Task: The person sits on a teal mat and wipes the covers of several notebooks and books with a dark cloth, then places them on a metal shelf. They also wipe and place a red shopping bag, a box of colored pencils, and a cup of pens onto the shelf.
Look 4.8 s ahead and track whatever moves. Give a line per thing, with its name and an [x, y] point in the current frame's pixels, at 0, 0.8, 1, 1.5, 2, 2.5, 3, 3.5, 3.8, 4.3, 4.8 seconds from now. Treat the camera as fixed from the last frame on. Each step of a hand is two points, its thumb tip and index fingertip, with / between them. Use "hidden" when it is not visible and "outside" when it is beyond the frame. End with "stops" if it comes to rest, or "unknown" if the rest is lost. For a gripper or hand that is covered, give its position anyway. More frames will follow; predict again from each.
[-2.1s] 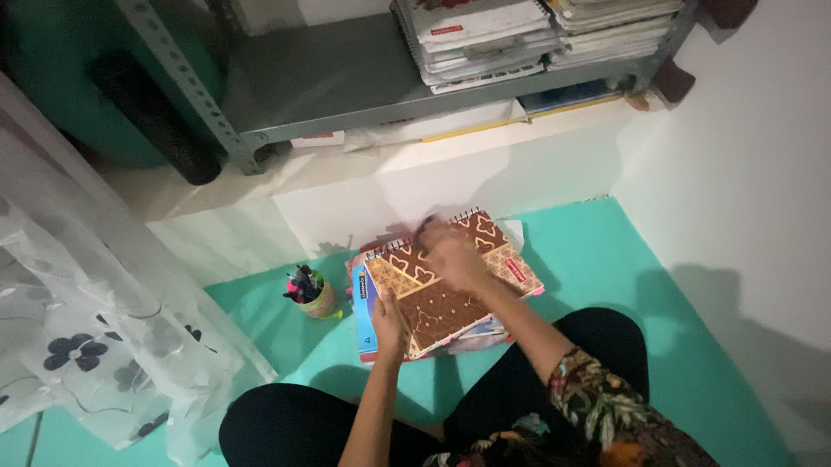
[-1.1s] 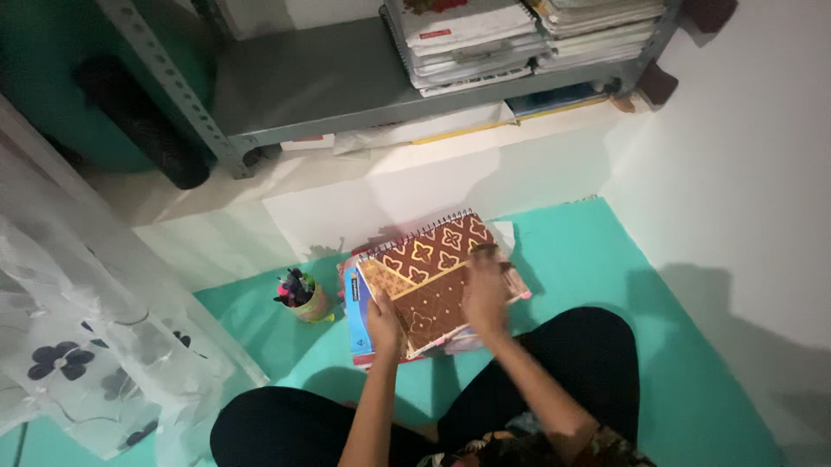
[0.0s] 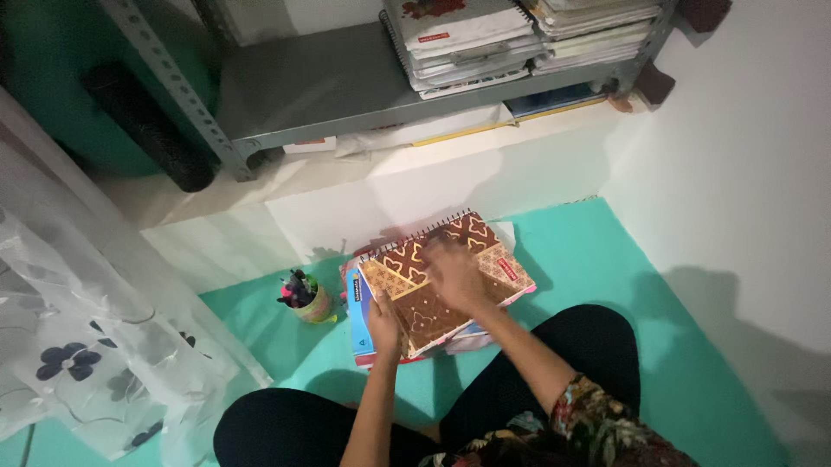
dark cloth: [439, 240] [544, 242] [561, 221] [520, 89] [491, 46] [495, 50] [488, 119] [429, 284] [404, 261] [446, 272] [400, 285]
brown patterned spiral notebook: [444, 282] [464, 263] [487, 218] outside outside outside [421, 12] stops
blue notebook with tree picture: [361, 311] [361, 311] [361, 311] [361, 311] [361, 311] [361, 311] [361, 311] [422, 296] [426, 296] [428, 289] [434, 266]
left hand: [379, 292]/[389, 297] [387, 262]/[372, 239] [343, 197]/[371, 201] [437, 79]/[406, 55] [445, 56]/[408, 39] [433, 58]/[413, 29] [404, 148]/[385, 128] [361, 312]/[352, 311] [369, 312]/[353, 302] [381, 309]/[357, 297] [386, 303]/[365, 284]
right hand: [430, 273]/[429, 253] [518, 234]/[508, 225] [533, 207]/[524, 191] [524, 50]/[531, 37] [485, 12]/[488, 4] [481, 23]/[485, 36] [485, 99]/[488, 104] [409, 319]/[420, 290] [398, 289]/[399, 279] [428, 309]/[433, 279] [405, 323]/[394, 296]

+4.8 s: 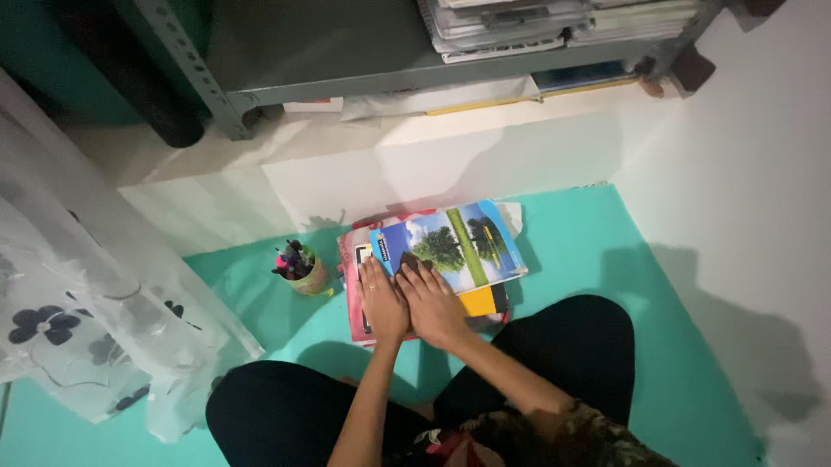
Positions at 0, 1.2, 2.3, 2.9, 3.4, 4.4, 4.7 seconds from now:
dark cloth: [410, 265] [409, 270] [492, 236] [474, 223] [427, 256] [532, 222] [515, 250]
blue notebook with tree picture: [448, 249] [455, 253] [447, 256] [449, 258] [451, 259] [446, 234] [451, 265]
left hand: [393, 281]/[372, 260] [408, 291]/[380, 257] [433, 308]/[376, 260] [429, 311]/[374, 262] [423, 303]/[374, 262] [344, 244]/[358, 233] [371, 263]/[368, 252]
right hand: [413, 304]/[403, 276] [405, 297]/[397, 278] [475, 255]/[488, 232] [455, 244]/[465, 222] [421, 287]/[419, 264] [518, 232]/[520, 210] [520, 271]/[513, 254]

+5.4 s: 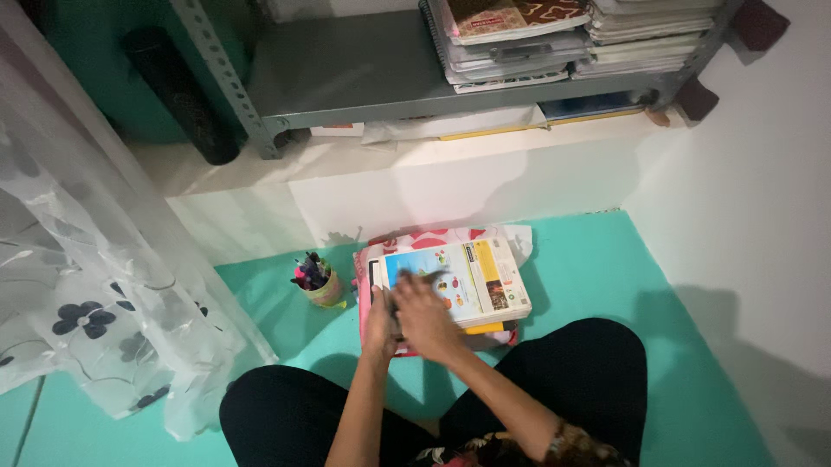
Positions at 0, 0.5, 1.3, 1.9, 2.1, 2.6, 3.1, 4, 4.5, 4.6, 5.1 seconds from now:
dark cloth: [415, 280] [474, 266] [436, 287] [455, 249] [396, 263] [457, 244] [492, 240] [468, 304] [494, 247] [507, 253] [583, 251]
blue notebook with tree picture: [454, 283] [455, 286] [457, 287] [458, 287] [458, 288] [457, 288] [450, 289] [453, 289] [450, 286] [450, 288] [488, 231]
left hand: [381, 289]/[400, 285] [391, 294]/[399, 289] [387, 291]/[400, 287] [396, 297]/[399, 291] [395, 296]/[396, 287] [391, 295]/[397, 290] [397, 296]/[399, 289] [393, 296]/[399, 291] [393, 294]/[396, 287] [395, 293]/[394, 285] [404, 184]/[422, 192]
right hand: [404, 311]/[400, 289] [453, 282]/[472, 259] [423, 320]/[422, 293] [442, 278]/[443, 267] [396, 285]/[390, 269] [442, 263]/[447, 257] [473, 256]/[482, 236] [453, 329]/[464, 304] [477, 262]/[490, 241] [491, 263]/[508, 243] [572, 231]/[561, 215]

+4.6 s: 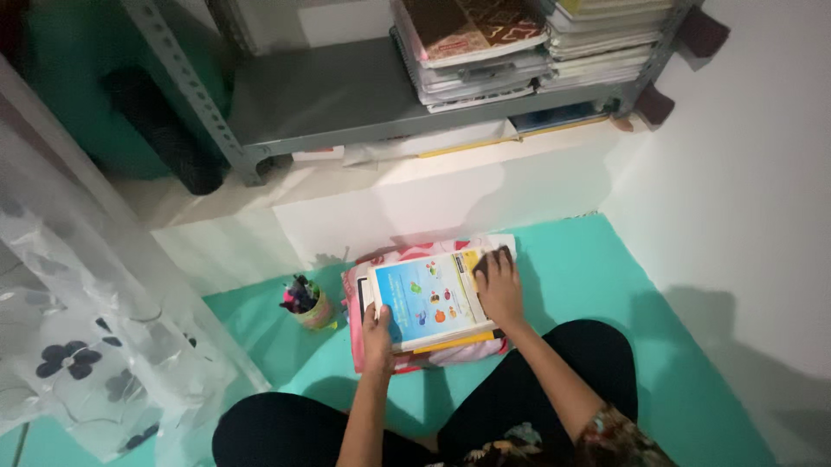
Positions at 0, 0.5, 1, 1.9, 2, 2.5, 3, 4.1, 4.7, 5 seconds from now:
dark cloth: [492, 259] [562, 252] [531, 66] [506, 117] [497, 179] [416, 310] [463, 276] [461, 255] [476, 256] [393, 273]
blue notebook with tree picture: [439, 297] [470, 238] [495, 14] [490, 32] stops
yellow notebook with black edges: [452, 341] [452, 341] [452, 341] [452, 341] [452, 341] [434, 296] [457, 293] [444, 286] [440, 283] [439, 280]
left hand: [385, 306]/[384, 298] [386, 198]/[405, 205] [448, 52]/[448, 41] [417, 153]/[416, 132] [404, 204]/[398, 188] [378, 322]/[370, 319] [413, 307]/[394, 301] [388, 294]/[388, 297] [386, 294]/[386, 286] [375, 293]/[383, 287]
right hand: [477, 270]/[492, 250] [550, 233]/[539, 219] [538, 41]/[543, 33] [510, 96]/[511, 112] [510, 151]/[506, 163] [412, 341]/[406, 311] [451, 289]/[463, 269] [456, 269]/[458, 243] [463, 274]/[468, 250] [398, 307]/[384, 282]

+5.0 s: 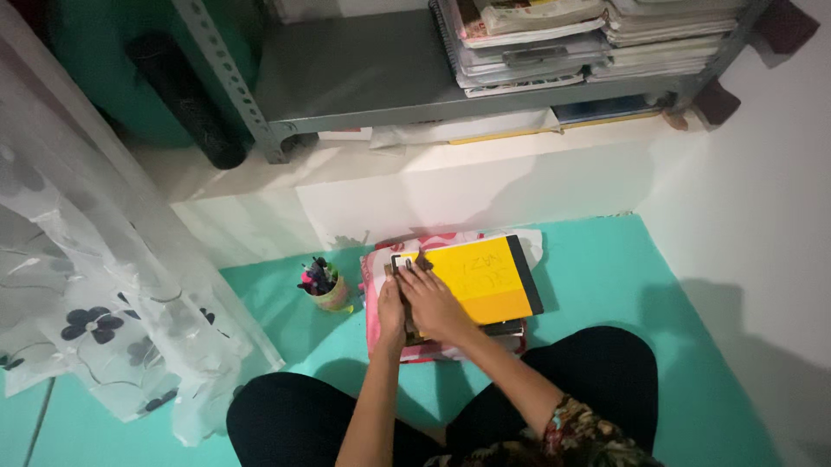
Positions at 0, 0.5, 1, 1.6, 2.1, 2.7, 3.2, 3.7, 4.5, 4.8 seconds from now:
dark cloth: [413, 267] [475, 281] [504, 249] [481, 261] [501, 285] [505, 244] [434, 271] [411, 275] [438, 297] [510, 283]
left hand: [391, 283]/[399, 278] [405, 287]/[404, 279] [403, 285]/[403, 279] [404, 287]/[403, 282] [409, 281]/[399, 268] [421, 276]/[395, 258] [407, 291]/[407, 287] [387, 290]/[403, 280] [401, 291]/[403, 287] [402, 290]/[403, 285]
right hand: [416, 303]/[403, 276] [455, 300]/[473, 274] [486, 259]/[501, 237] [462, 277]/[472, 254] [514, 300]/[499, 280] [502, 248]/[506, 230] [432, 301]/[428, 281] [411, 303]/[403, 280] [436, 327]/[427, 301] [490, 293]/[508, 272]

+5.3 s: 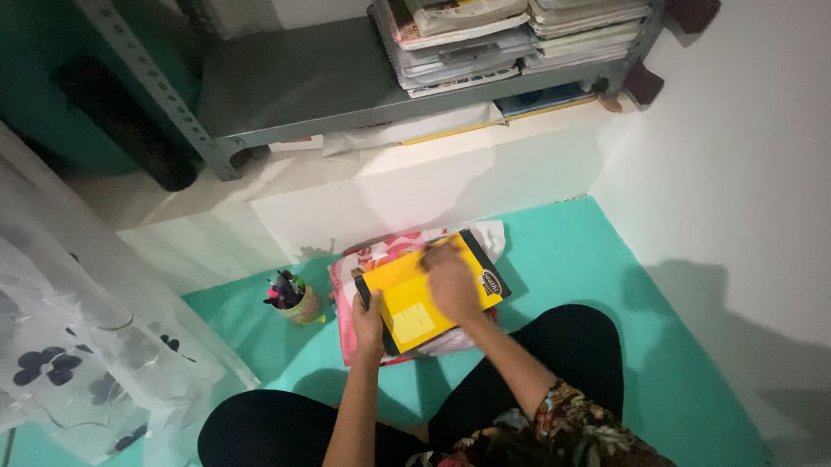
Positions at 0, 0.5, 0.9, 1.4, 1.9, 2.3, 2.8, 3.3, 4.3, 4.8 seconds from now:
dark cloth: [438, 254] [522, 245] [577, 119] [502, 23] [499, 40] [465, 223] [433, 245] [383, 278] [450, 248] [465, 237]
yellow notebook with black edges: [432, 291] [441, 263] [467, 97] outside [458, 11] stops
left hand: [377, 292]/[377, 288] [391, 257]/[378, 227] [313, 90]/[355, 87] [399, 93]/[417, 91] [387, 206]/[395, 201] [370, 305]/[361, 313] [368, 308]/[367, 309] [357, 306]/[372, 298] [372, 306]/[368, 296] [388, 286]/[374, 276]
right hand: [431, 275]/[428, 256] [507, 244]/[507, 238] [564, 120]/[564, 103] [503, 5]/outside [492, 20]/[507, 22] [457, 218]/[465, 216] [424, 267]/[428, 261] [389, 309]/[381, 294] [432, 272]/[433, 260] [455, 246]/[464, 229]

